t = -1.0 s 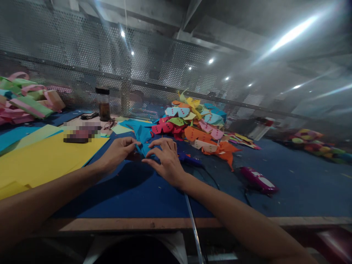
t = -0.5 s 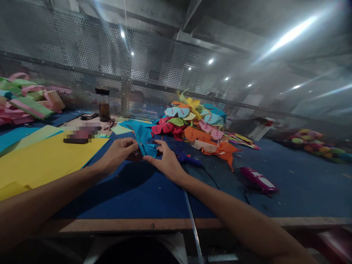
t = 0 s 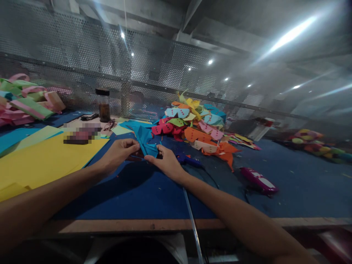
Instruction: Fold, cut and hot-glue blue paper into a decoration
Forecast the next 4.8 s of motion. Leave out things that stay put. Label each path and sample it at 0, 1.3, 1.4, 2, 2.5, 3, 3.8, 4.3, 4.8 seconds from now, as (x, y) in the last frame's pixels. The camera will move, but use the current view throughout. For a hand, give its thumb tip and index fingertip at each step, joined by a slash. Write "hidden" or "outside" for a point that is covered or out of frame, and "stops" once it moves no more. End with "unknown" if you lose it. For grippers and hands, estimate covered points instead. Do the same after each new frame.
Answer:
right hand: (144, 156)/(154, 157) (148, 148)/(153, 157) (145, 153)/(150, 158) (143, 158)/(149, 162) stops

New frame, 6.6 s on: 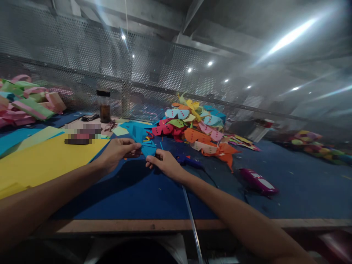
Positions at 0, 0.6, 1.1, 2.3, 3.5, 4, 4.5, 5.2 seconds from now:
blue paper butterfly: (144, 143) (144, 143) (144, 143) (146, 151) (149, 176) (147, 172) (145, 174) (148, 168)
left hand: (144, 144)/(137, 149) (145, 145)/(136, 150) (145, 146)/(136, 151) (146, 154)/(138, 156) (150, 173)/(143, 175) (151, 168)/(141, 169) (148, 170)/(140, 170) (150, 165)/(142, 167)
right hand: (146, 157)/(148, 161) (146, 159)/(148, 163) (146, 159)/(148, 165) (153, 144)/(150, 152) (147, 154)/(153, 160) (152, 146)/(160, 159) (145, 160)/(150, 163) (154, 145)/(160, 159)

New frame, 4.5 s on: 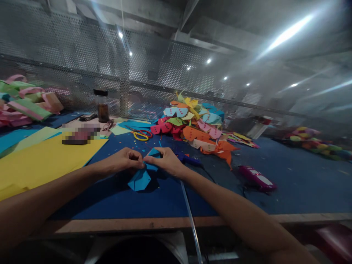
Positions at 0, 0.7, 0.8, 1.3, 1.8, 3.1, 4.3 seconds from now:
blue paper butterfly: (144, 172) (147, 166) (146, 166) (148, 163) (152, 156) (147, 163) (147, 155)
left hand: (147, 168)/(138, 169) (149, 164)/(140, 166) (149, 164)/(140, 166) (149, 160)/(140, 165) (147, 162)/(137, 164) (141, 156)/(140, 158) (141, 145)/(137, 151)
right hand: (143, 159)/(148, 162) (152, 143)/(159, 158) (153, 142)/(160, 157) (152, 144)/(152, 153) (157, 139)/(160, 150) (150, 155)/(140, 154) (151, 147)/(150, 147)

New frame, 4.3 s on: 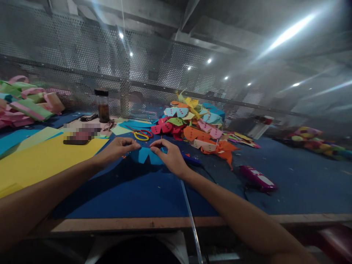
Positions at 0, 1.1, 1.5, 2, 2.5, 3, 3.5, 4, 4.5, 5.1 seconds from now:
blue paper butterfly: (147, 155) (129, 136) (127, 134) (123, 131) (120, 131) (122, 133) (129, 142) (130, 142) (132, 143) (132, 144)
blue hot glue gun: (190, 159) (182, 157) (193, 142) (173, 133) (168, 147) (166, 154) (168, 148) (161, 147) (159, 148) (158, 149)
left hand: (141, 145)/(137, 151) (120, 131)/(117, 135) (118, 128)/(115, 132) (115, 125)/(113, 130) (113, 125)/(110, 129) (113, 127)/(112, 133) (120, 135)/(119, 141) (123, 135)/(120, 142) (125, 136)/(124, 143) (125, 137)/(124, 144)
right hand: (151, 147)/(151, 147) (190, 162)/(184, 152) (187, 151)/(185, 147) (167, 142)/(165, 143) (161, 154)/(162, 157) (158, 159)/(159, 162) (159, 153)/(161, 158) (154, 155)/(156, 159) (154, 156)/(156, 159) (154, 155)/(161, 160)

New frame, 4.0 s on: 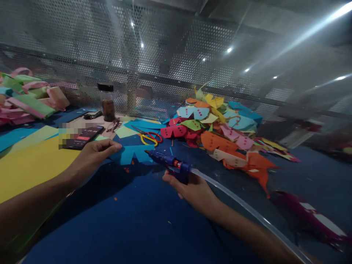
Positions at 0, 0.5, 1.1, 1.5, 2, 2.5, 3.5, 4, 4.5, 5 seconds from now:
blue paper butterfly: (133, 153) (135, 156) (135, 157) (136, 157) (136, 158) (136, 158) (135, 157) (124, 150) (114, 143) (112, 143)
blue hot glue gun: (173, 164) (170, 167) (169, 168) (169, 168) (168, 169) (168, 169) (168, 170) (175, 160) (152, 161) (150, 159)
right hand: (163, 175)/(166, 177) (163, 176)/(165, 177) (164, 176)/(171, 181) (163, 176)/(172, 181) (164, 178)/(175, 183) (164, 178)/(176, 183) (164, 177)/(175, 182) (163, 171)/(168, 177) (147, 174)/(155, 180) (147, 171)/(156, 180)

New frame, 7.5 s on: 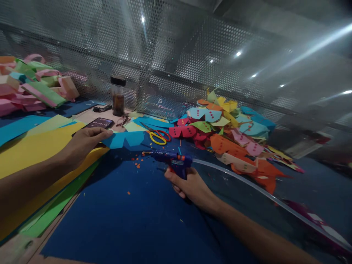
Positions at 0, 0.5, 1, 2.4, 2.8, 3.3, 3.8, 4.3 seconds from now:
blue paper butterfly: (124, 139) (129, 149) (135, 167) (151, 174) (151, 174) (151, 174) (151, 174) (145, 158)
blue hot glue gun: (173, 161) (177, 159) (181, 156) (183, 164) (181, 164) (180, 166) (181, 166) (188, 156)
tiny orange paper dot: (143, 154) (144, 150) (145, 147) (150, 153) (150, 153) (149, 154) (148, 153) hidden
left hand: (116, 132)/(114, 137) (123, 140)/(119, 146) (132, 152)/(129, 153) (155, 156)/(148, 154) (152, 157)/(147, 156) (152, 157)/(149, 158) (152, 157)/(146, 160) (143, 147)/(140, 150)
right hand: (163, 170)/(167, 175) (164, 170)/(168, 175) (166, 170)/(168, 174) (168, 177)/(170, 180) (169, 176)/(170, 179) (167, 177)/(169, 177) (167, 178)/(169, 178) (175, 170)/(177, 175)

